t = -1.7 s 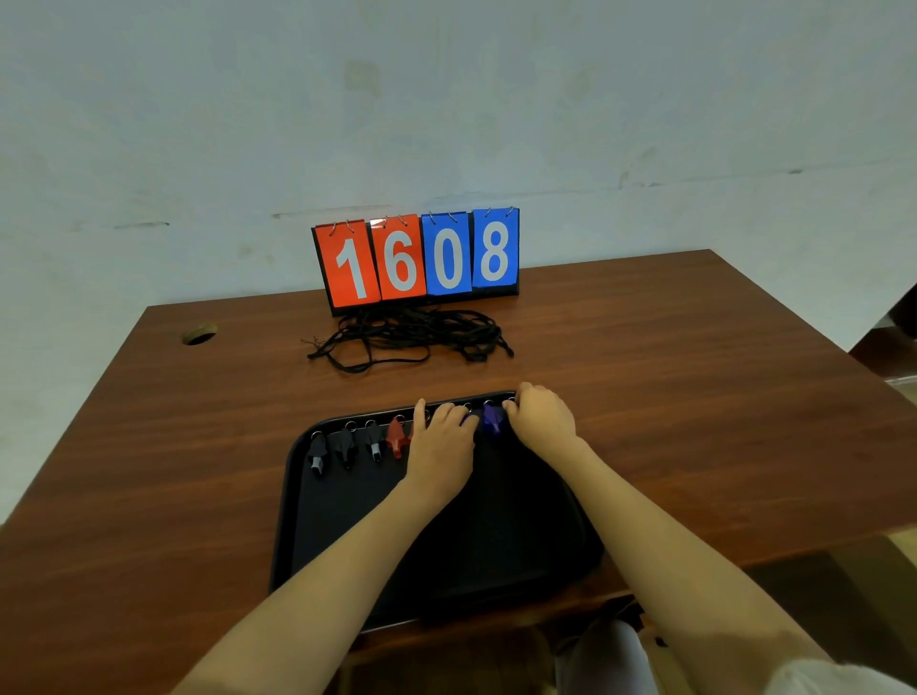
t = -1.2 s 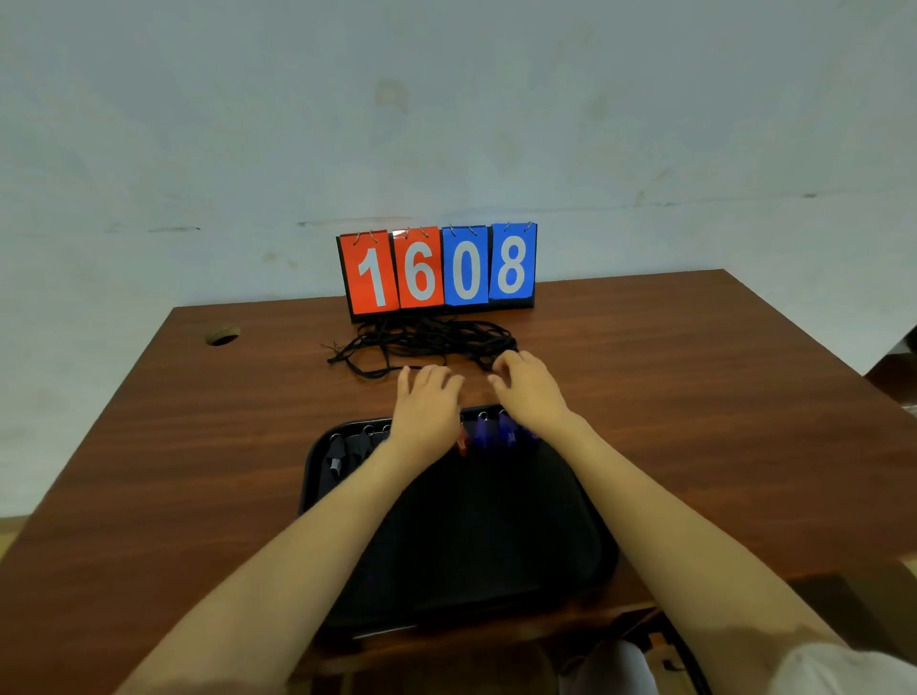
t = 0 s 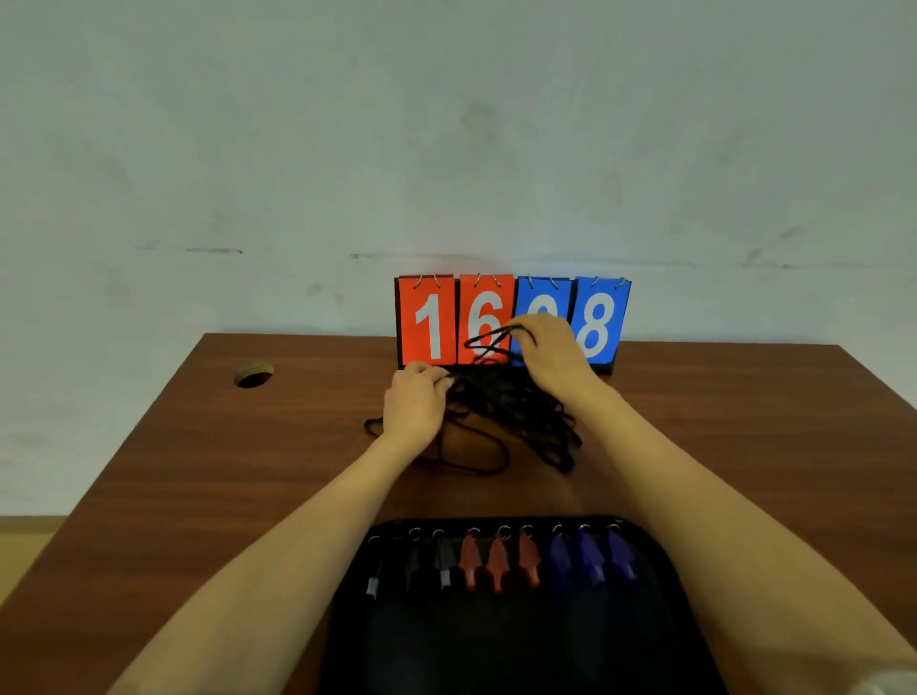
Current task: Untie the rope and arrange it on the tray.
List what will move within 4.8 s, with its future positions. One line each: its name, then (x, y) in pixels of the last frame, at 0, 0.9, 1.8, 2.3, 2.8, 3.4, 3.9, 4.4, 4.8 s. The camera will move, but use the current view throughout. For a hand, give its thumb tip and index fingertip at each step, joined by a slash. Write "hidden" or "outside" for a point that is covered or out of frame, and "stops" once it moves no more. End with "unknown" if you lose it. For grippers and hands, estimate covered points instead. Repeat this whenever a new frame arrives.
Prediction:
tangled bundle of black cords: (502, 407) (474, 444) (463, 444) stops
black lanyard cord: (490, 341) (536, 255) (486, 312) (549, 255) (567, 291) (520, 282) (572, 361) (427, 350) (419, 397)
left hand: (445, 371)/(443, 369) (466, 312)/(464, 334) (468, 253)/(488, 250) (555, 305)/(532, 253) (490, 315)/(478, 317) (531, 98)/outside outside (520, 99)/(487, 188) (357, 411)/(378, 430)
right hand: (516, 322)/(504, 324) (610, 199)/(581, 188) (529, 257)/(517, 263) (566, 177)/(548, 177) (622, 250)/(594, 236) (675, 25)/outside unknown

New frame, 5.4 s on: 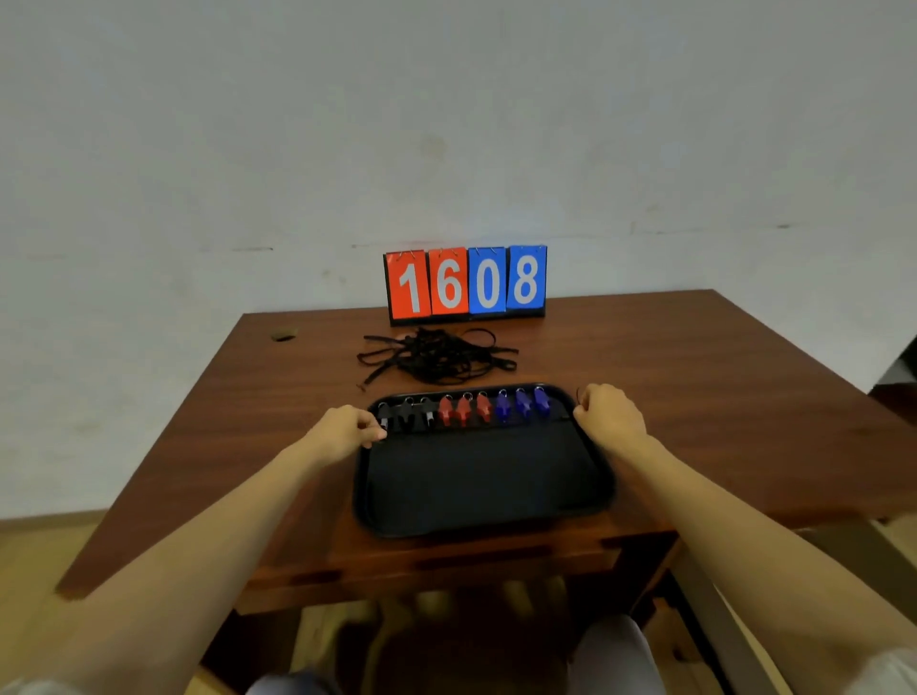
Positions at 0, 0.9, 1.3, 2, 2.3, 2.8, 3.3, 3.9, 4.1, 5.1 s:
black lanyard cord: (466, 427) (470, 471) (469, 476) stops
black lanyard cord: hidden hidden hidden hidden hidden (450, 322) (440, 224) (432, 138) (429, 172) (446, 212)
left hand: (384, 431)/(381, 443) (404, 470)/(404, 464) (396, 477)/(400, 472) (436, 361)/(436, 355) (419, 347)/(417, 342) (408, 367)/(403, 361) (450, 237)/(454, 238) (398, 151)/(403, 160) (380, 199)/(378, 209) (436, 196)/(431, 188)
right hand: (585, 406)/(586, 411) (577, 459)/(556, 455) (593, 462)/(567, 459) (486, 354)/(476, 345) (442, 341)/(429, 333) (454, 315)/(454, 316) (447, 208)/(436, 199) (526, 100)/(518, 100) (544, 113)/(537, 113) (451, 185)/(446, 194)

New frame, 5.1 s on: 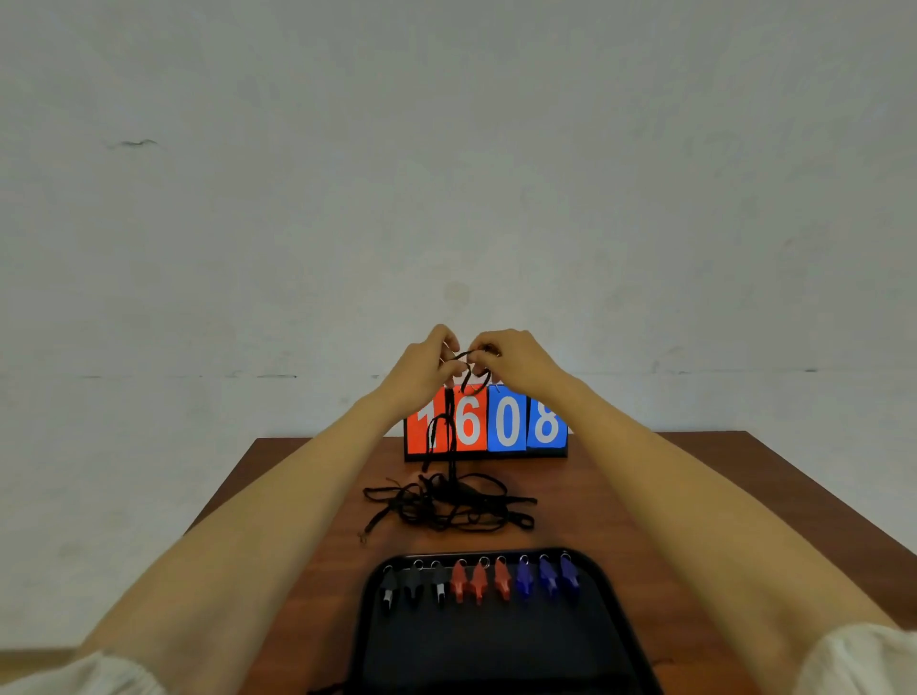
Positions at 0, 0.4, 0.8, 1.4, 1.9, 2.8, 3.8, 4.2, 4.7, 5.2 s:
black lanyard cord: (470, 375) (468, 371) (465, 368) (493, 385) (479, 423) (467, 543) (485, 670) (490, 673) (492, 674) (478, 672)
left hand: (460, 361)/(456, 352) (462, 375)/(460, 362) (433, 390)/(433, 386) (434, 435)/(414, 380) (426, 402)/(431, 408) (322, 559)/(326, 564) (328, 668)/(325, 653) (398, 676)/(398, 641) (385, 675)/(392, 662) (445, 680)/(431, 632)
right hand: (476, 350)/(470, 357) (466, 381)/(460, 338) (481, 348)/(477, 357) (514, 362)/(509, 371) (544, 375)/(530, 374) (623, 525)/(616, 533) (639, 660)/(643, 666) (614, 658)/(605, 644) (633, 659)/(615, 659) (565, 654)/(555, 626)

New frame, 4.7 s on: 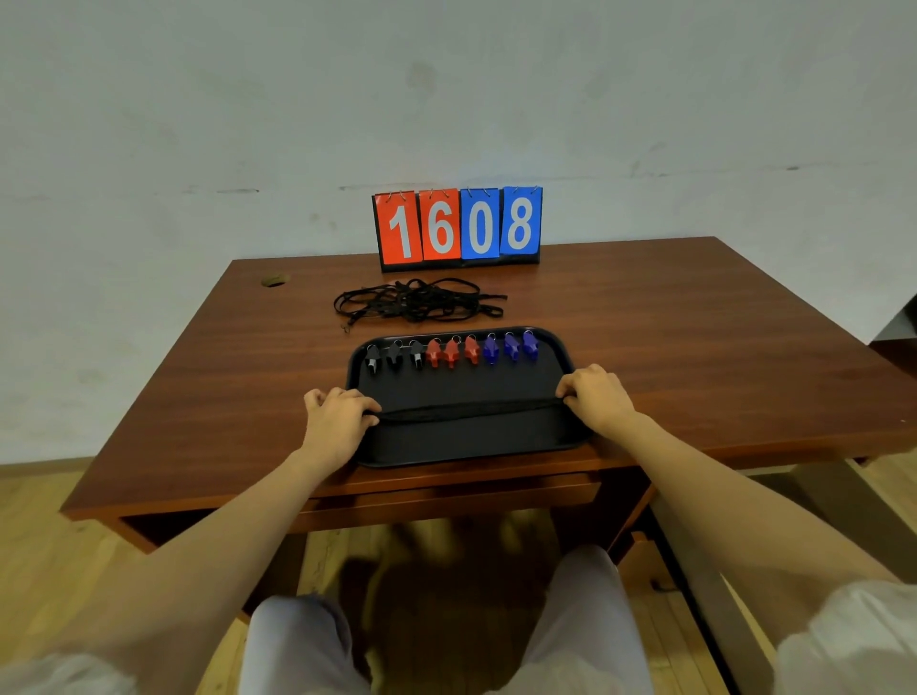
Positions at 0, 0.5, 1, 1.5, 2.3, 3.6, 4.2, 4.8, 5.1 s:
black lanyard cord: hidden hidden hidden (372, 316) (405, 238) (435, 197) (447, 333) (462, 399) (463, 399)
left hand: (373, 408)/(378, 403) (421, 408)/(409, 382) (379, 316)/(376, 306) (354, 313)/(344, 315) (351, 243)/(357, 250) (345, 211)/(352, 217) (352, 339)/(349, 348) (357, 385)/(361, 397) (352, 386)/(361, 393)
right hand: (574, 390)/(561, 393) (519, 388)/(513, 372) (426, 303)/(418, 288) (396, 308)/(387, 304) (394, 200)/(394, 204) (535, 163)/(529, 173) (543, 313)/(551, 320) (576, 379)/(590, 389) (575, 376)/(589, 384)

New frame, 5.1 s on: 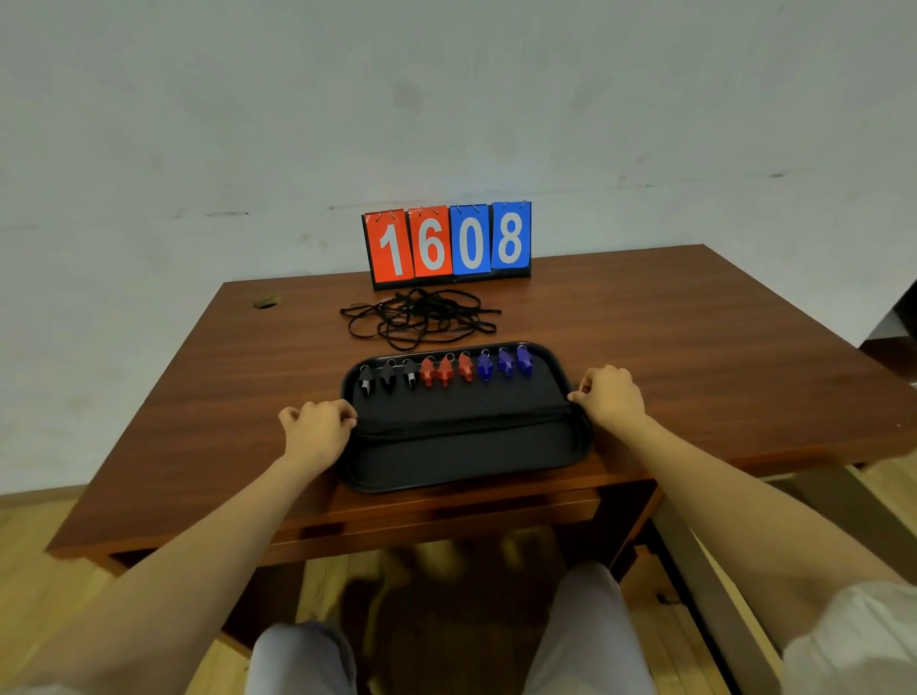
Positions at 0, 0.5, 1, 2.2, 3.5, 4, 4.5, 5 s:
black lanyard cord: hidden hidden hidden (391, 304) (417, 144) (418, 197) (438, 335) (458, 415)
left hand: (345, 409)/(355, 416) (396, 419)/(389, 400) (424, 416)/(411, 388) (391, 326)/(384, 319) (377, 173)/(383, 185) (302, 216)/(314, 215) (317, 344)/(323, 355) (345, 412)/(341, 422)
right hand: (570, 391)/(585, 399) (546, 401)/(546, 388) (495, 401)/(491, 380) (399, 292)/(397, 291) (479, 85)/(477, 85) (528, 160)/(523, 174) (550, 303)/(556, 316) (578, 384)/(579, 389)

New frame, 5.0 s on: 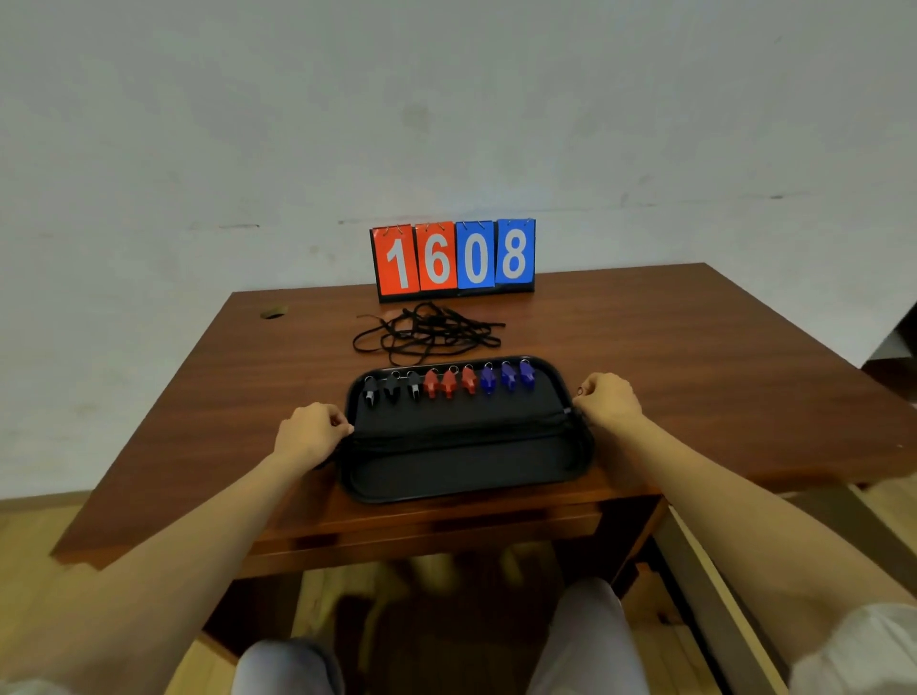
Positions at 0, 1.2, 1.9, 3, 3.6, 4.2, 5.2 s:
black lanyard cord: hidden hidden hidden (431, 263) (416, 188) (436, 314) (466, 434)
left hand: (350, 422)/(345, 432) (411, 443)/(408, 410) (388, 328)/(385, 324) (437, 265)/(421, 252) (375, 216)/(381, 224) (334, 326)/(332, 328) (363, 434)/(347, 443)
right hand: (580, 398)/(581, 403) (535, 421)/(526, 392) (442, 312)/(440, 304) (434, 235)/(431, 233) (503, 131)/(499, 132) (539, 291)/(547, 301) (573, 422)/(589, 421)

